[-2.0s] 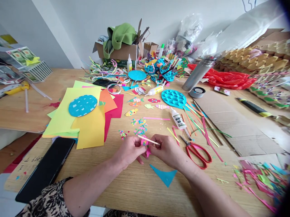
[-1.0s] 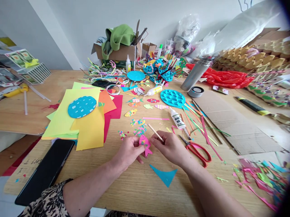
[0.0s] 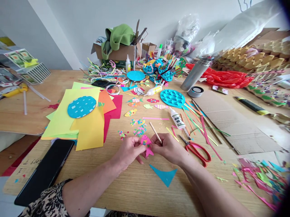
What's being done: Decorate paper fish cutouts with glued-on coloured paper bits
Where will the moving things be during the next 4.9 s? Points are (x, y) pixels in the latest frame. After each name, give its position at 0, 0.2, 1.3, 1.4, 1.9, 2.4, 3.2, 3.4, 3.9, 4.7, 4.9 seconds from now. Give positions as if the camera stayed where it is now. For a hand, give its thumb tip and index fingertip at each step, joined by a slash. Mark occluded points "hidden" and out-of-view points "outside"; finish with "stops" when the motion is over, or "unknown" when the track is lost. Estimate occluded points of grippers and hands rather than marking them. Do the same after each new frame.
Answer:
pink paper fish cutout: (146, 143) (147, 143) (149, 147) (149, 147) (148, 152) (145, 150) stops
thin wooden stick: (155, 133) (157, 130) (158, 134) (162, 130) (201, 123) (163, 107) (152, 107) (158, 105) (159, 107) (154, 108) (158, 107)
left hand: (150, 147)/(150, 148) (150, 148)/(150, 150) (148, 142)/(144, 148) (147, 142)/(144, 149) (144, 142)/(136, 155) (151, 153)/(144, 163) (154, 159)/(145, 168) (156, 164)/(145, 172) (159, 174)/(148, 180) (159, 173)/(148, 177) (159, 176)/(148, 180)
right hand: (150, 149)/(152, 151) (150, 147)/(153, 150) (149, 147)/(154, 152) (151, 141)/(154, 147) (183, 115)/(168, 121) (147, 109)/(146, 117) (140, 114)/(140, 120) (142, 111)/(141, 118) (144, 112)/(143, 120) (140, 113)/(140, 120) (143, 112)/(142, 120)

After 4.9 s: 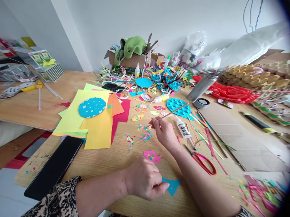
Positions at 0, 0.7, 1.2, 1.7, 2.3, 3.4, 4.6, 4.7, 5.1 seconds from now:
thin wooden stick: (168, 115) (180, 121) (173, 129) (182, 130) (168, 136) (209, 114) (181, 83) (166, 85) (160, 90)
white glue bottle with black label: (183, 129) (183, 129) (183, 129) (183, 129) (183, 129) (186, 124) (179, 125) stops
left hand: (164, 184)/(153, 186) (166, 183)/(155, 185) (166, 183)/(155, 185) (160, 185)/(150, 186) (155, 169)/(153, 165) (153, 164)/(151, 168) (152, 165)/(149, 169) (152, 164)/(149, 168) (155, 164)/(148, 165)
right hand: (153, 118)/(150, 126) (163, 124)/(163, 133) (161, 133)/(161, 141) (165, 135)/(163, 144) (154, 143)/(157, 153) (194, 126)/(189, 125) (169, 87)/(167, 94) (167, 92)/(165, 95) (167, 101)/(159, 96)

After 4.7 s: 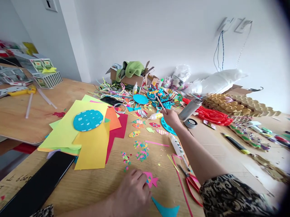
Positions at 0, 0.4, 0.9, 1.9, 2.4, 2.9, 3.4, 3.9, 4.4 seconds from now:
thin wooden stick: (162, 105) (156, 109) (156, 110) (168, 105) (164, 115) (159, 113) (159, 114) (159, 113) (158, 110)
right hand: (163, 111)/(160, 113) (162, 119)/(154, 114) (160, 119)/(155, 114) (164, 103)/(159, 108) (148, 115)/(151, 118) (149, 114)/(151, 119) (150, 113)/(151, 120) (151, 112)/(151, 118) (158, 107)/(157, 113)

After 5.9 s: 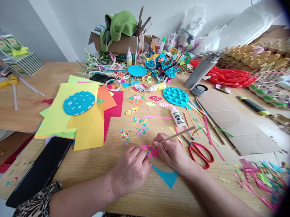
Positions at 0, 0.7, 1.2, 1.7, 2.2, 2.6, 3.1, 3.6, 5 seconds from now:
thin wooden stick: (174, 136) (172, 134) (172, 137) (171, 137) (172, 138) (171, 135) (172, 136) (186, 125) (177, 111)
right hand: (155, 141)/(155, 150) (154, 142)/(155, 150) (154, 143)/(154, 152) (154, 143)/(154, 150) (153, 144)/(154, 152) (153, 142)/(154, 150) (153, 142)/(153, 150) (170, 127)/(163, 134) (155, 118)/(154, 123)

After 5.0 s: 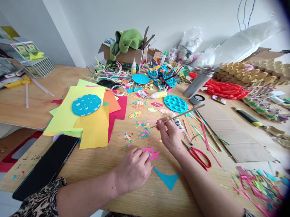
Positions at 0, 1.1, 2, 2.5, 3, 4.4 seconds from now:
thin wooden stick: (177, 116) (174, 108) (156, 111) (172, 112) (166, 130) (163, 134)
right hand: (158, 122)/(156, 127) (156, 113)/(155, 118) (148, 117)/(148, 122) (158, 116)/(157, 122) (155, 140)/(156, 147) (154, 143)/(154, 148)

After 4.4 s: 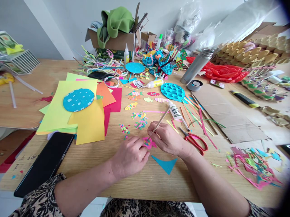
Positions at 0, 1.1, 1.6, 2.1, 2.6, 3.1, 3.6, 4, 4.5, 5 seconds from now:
thin wooden stick: (159, 123) (167, 121) (168, 124) (168, 126) (177, 132) (175, 133) stops
right hand: (151, 132)/(150, 138) (153, 131)/(153, 135) (154, 133)/(153, 136) (155, 135)/(153, 138) (156, 139)/(156, 142) stops

